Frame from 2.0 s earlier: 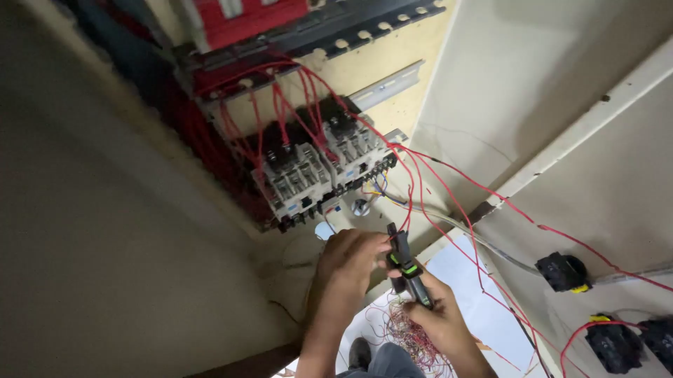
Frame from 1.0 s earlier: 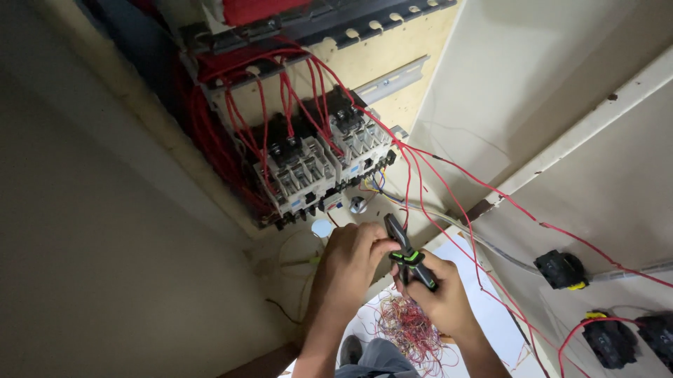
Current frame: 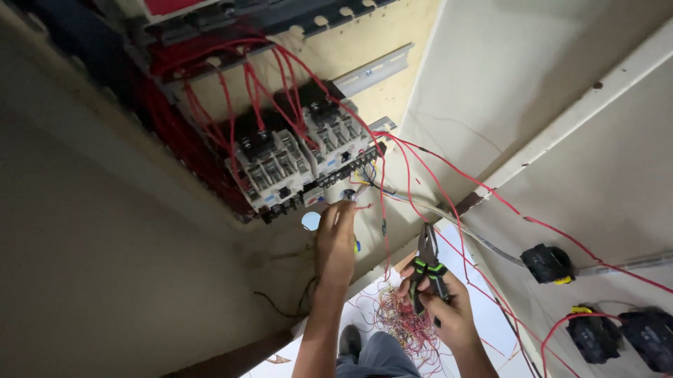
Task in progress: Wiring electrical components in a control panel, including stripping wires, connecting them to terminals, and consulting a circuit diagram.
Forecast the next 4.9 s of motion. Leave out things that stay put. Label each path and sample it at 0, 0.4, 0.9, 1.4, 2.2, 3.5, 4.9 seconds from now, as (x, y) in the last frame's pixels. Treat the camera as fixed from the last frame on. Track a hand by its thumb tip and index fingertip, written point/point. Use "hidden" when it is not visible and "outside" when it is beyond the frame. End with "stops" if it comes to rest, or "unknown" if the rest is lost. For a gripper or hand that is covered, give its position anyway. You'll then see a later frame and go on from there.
green and black pliers: (428, 267) (429, 282) (423, 288) (416, 287) (415, 275) (432, 311) (391, 247)
short red wire: (357, 208) hidden hidden hidden hidden hidden (318, 208)
left hand: (349, 213)/(355, 203) (356, 185)/(366, 181) (368, 161)/(372, 157) (362, 169)/(370, 155) (359, 167)/(366, 156) (359, 192)/(354, 187) (357, 229)/(368, 230)
right hand: (421, 296)/(423, 293) (425, 309)/(425, 306) (421, 311)/(420, 310) (415, 305)/(402, 300) (412, 294)/(407, 297) (430, 328)/(412, 313) (391, 284)/(380, 269)

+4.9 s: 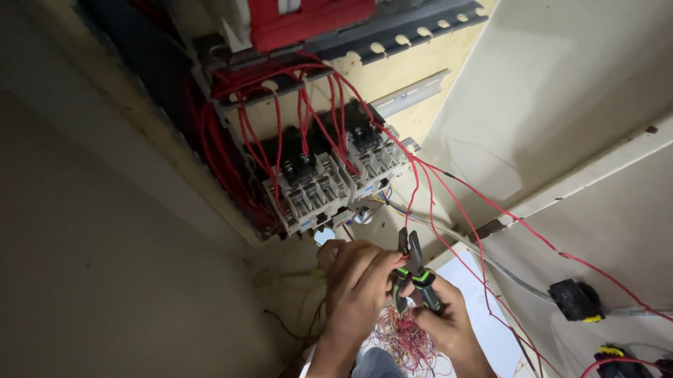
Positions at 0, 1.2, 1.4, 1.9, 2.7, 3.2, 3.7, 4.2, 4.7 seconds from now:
left hand: (388, 257)/(401, 260) (391, 258)/(395, 256) (382, 257)/(395, 257) (396, 261)/(394, 258) (386, 275)/(389, 266) (393, 275)/(389, 272) (383, 265)/(388, 271) (397, 262)/(394, 266) (394, 263)/(397, 263)
right hand: (413, 312)/(403, 296) (410, 309)/(400, 296) (409, 307)/(396, 291) (409, 298)/(406, 295) (420, 305)/(405, 292) (420, 304)/(404, 289) (423, 304)/(415, 294) (411, 303)/(398, 276) (414, 305)/(410, 298)

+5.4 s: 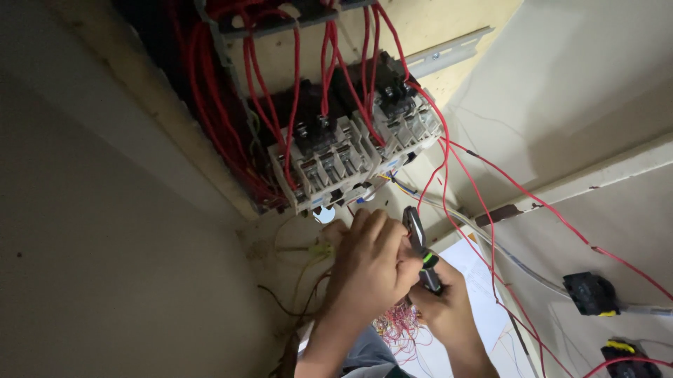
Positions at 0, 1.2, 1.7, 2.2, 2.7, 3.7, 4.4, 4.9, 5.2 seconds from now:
green and black pliers: (424, 255) (417, 248) (454, 293) (423, 230) stops
short red wire: (351, 212) (388, 235) (341, 219) (335, 222) (363, 191) (390, 156) (389, 160) (389, 162) (382, 165)
left hand: (408, 255)/(396, 252) (385, 240)/(384, 253) (371, 254)/(381, 247) (361, 251)/(362, 246) (400, 226)/(391, 221) (387, 201)/(397, 166) (380, 181)/(381, 157) (376, 182)/(380, 164) (391, 204)/(395, 191)
right hand: (411, 286)/(399, 264) (401, 297)/(390, 263) (444, 319)/(454, 315) (417, 244)/(423, 241) (398, 201)/(394, 201) (403, 158)/(397, 152) (407, 147)/(412, 161) (393, 154)/(395, 156) (390, 159)/(403, 146)

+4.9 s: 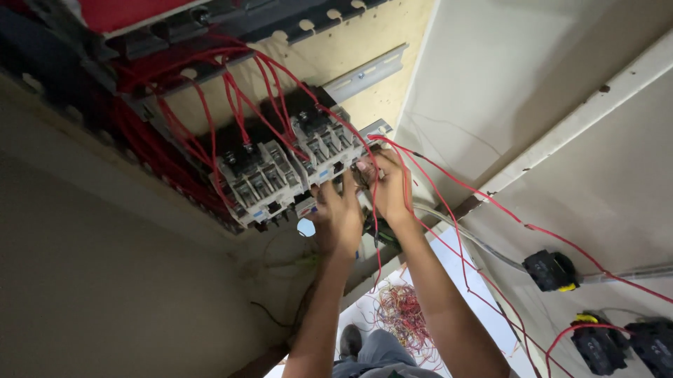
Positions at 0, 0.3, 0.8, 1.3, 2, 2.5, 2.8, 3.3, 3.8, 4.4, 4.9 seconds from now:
lime green screwdriver: (306, 259) (306, 259) (306, 259) (306, 259) (306, 259) (306, 259) (321, 248) (392, 231) (421, 189) (415, 184) (410, 191)
left hand: (343, 190)/(344, 173) (358, 208)/(360, 195) (351, 170)/(344, 169) (351, 167)/(348, 165) (349, 164)/(346, 164) (345, 161)/(349, 170) (339, 165)/(345, 176) (350, 164)/(345, 164) (343, 171)/(340, 171) (346, 170)/(342, 168) (336, 177)/(345, 165)
right hand: (358, 162)/(359, 164) (356, 166)/(367, 154) (355, 164)/(358, 160) (356, 160)/(356, 161) (355, 161)/(356, 166) (364, 264)/(360, 241) (365, 260)/(360, 247) (389, 255)/(364, 231) (407, 217)/(409, 209) (406, 211)/(406, 205) (396, 225)/(406, 216)

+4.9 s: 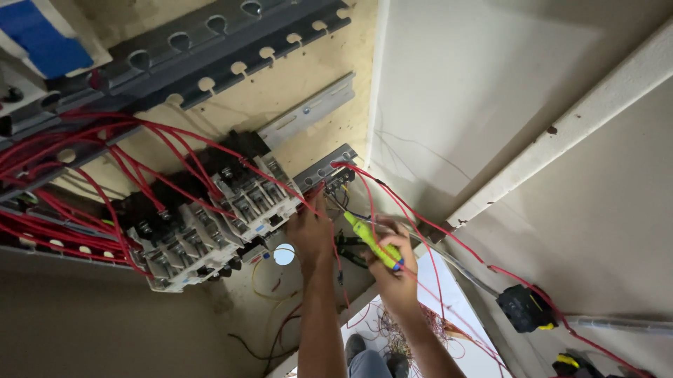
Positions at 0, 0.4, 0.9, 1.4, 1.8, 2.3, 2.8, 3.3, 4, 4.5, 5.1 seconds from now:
left hand: (311, 202)/(319, 189) (320, 193)/(314, 193) (320, 194)/(319, 190) (317, 193)/(314, 195) (310, 200)/(317, 192) (315, 197)/(313, 198) (318, 199)/(309, 194) (313, 199)/(313, 196) (314, 199)/(317, 191) (324, 196)/(319, 197) (324, 194)/(322, 196)
right hand: (370, 255)/(377, 247) (368, 257)/(374, 248) (364, 252)/(373, 230) (369, 256)/(368, 248) (365, 267)/(371, 250) (364, 266)/(358, 259) (365, 268)/(356, 264) (365, 271)/(356, 264) (380, 258)/(384, 247) (395, 204)/(402, 209) (328, 204)/(325, 197)

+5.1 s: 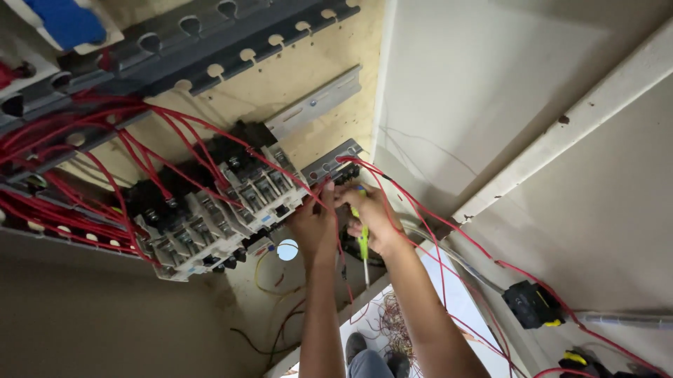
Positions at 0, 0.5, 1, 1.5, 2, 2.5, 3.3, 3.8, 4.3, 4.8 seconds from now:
lime green screwdriver: (363, 231) (364, 232) (353, 235) (389, 258) (393, 259) (393, 258) (387, 247) (384, 256) (379, 231) (371, 230)
grey multicore cable: (425, 234) (425, 234) (425, 234) (436, 246) (440, 244) (439, 243) (450, 264) stops
left hand: (332, 187)/(330, 189) (330, 188)/(334, 200) (326, 191)/(333, 210) (316, 195)/(324, 202) (314, 190)/(325, 201) (311, 196)/(327, 201) (322, 191)/(325, 188) (323, 191)/(324, 194) (322, 191)/(322, 186) (324, 190)/(327, 197)
right hand: (336, 197)/(333, 190) (342, 192)/(340, 188) (340, 192)/(335, 194) (372, 214)/(367, 217) (380, 216)/(372, 217) (381, 215)/(372, 217) (412, 230)/(403, 203) (394, 249)/(415, 240) (382, 244)/(385, 233) (374, 240)/(380, 228)

